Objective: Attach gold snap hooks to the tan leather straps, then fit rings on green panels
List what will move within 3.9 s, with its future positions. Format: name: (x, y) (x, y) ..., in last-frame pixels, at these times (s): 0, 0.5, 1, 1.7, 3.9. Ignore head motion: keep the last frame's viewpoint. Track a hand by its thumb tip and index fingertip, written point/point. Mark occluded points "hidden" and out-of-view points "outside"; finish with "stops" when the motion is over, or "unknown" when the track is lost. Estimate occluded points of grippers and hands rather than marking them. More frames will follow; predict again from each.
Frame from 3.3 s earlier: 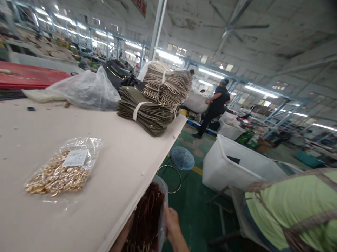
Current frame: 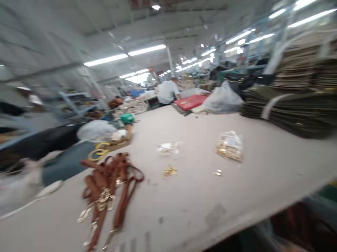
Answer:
pile of tan leather straps: (108, 185) (108, 185) (108, 185) (104, 195) (102, 192)

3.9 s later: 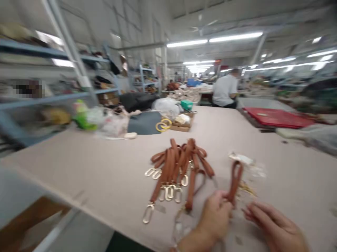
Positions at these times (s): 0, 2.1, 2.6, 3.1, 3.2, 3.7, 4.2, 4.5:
tan leather strap with snap hook: hidden (279, 210) (286, 226) (295, 246) outside outside outside outside

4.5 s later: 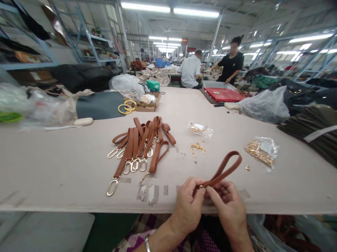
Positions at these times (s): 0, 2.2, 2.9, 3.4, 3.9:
tan leather strap with snap hook: (121, 165) (148, 171) (155, 162) (158, 165) (164, 164)
left hand: (203, 190)/(209, 187) (126, 183)/(135, 173) (154, 180)/(153, 180) (153, 182)/(153, 178) (163, 182)/(162, 179)
right hand: (210, 189)/(212, 187) (196, 166)/(198, 170) (182, 189)/(180, 185) (169, 194)/(168, 196) (175, 185)/(175, 190)

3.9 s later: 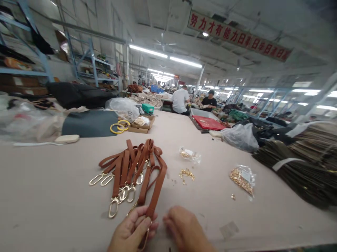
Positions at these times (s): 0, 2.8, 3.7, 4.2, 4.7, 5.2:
tan leather strap with snap hook: (157, 190) (195, 212) (201, 215) (213, 217) (188, 185) (195, 186)
left hand: (157, 213)/(155, 209) (193, 243)/(190, 233) (191, 248)/(201, 238) (199, 246)/(205, 243) (187, 203)/(185, 198) (187, 199)/(184, 194)

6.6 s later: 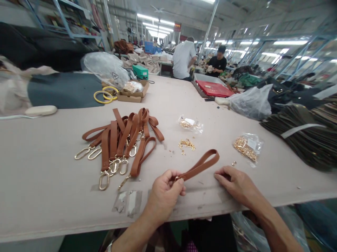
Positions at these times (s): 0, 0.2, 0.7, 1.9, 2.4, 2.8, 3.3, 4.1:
tan leather strap with snap hook: (199, 166) (203, 171) (204, 168) hidden hidden hidden hidden hidden
tan leather strap with snap hook: hidden hidden hidden hidden hidden (150, 159) (154, 157) (185, 152)
small gold rivet: (215, 174) (210, 179) (184, 183) hidden hidden hidden hidden hidden
left hand: (183, 178)/(183, 178) (182, 182)/(184, 182) (183, 184)/(188, 182) (143, 161)/(140, 160) (138, 161)/(139, 156) (137, 164)/(136, 159) (134, 175)/(142, 171) (165, 174)/(170, 169)
right hand: (218, 175)/(217, 177) (213, 181)/(212, 184) (191, 187)/(186, 186) unknown

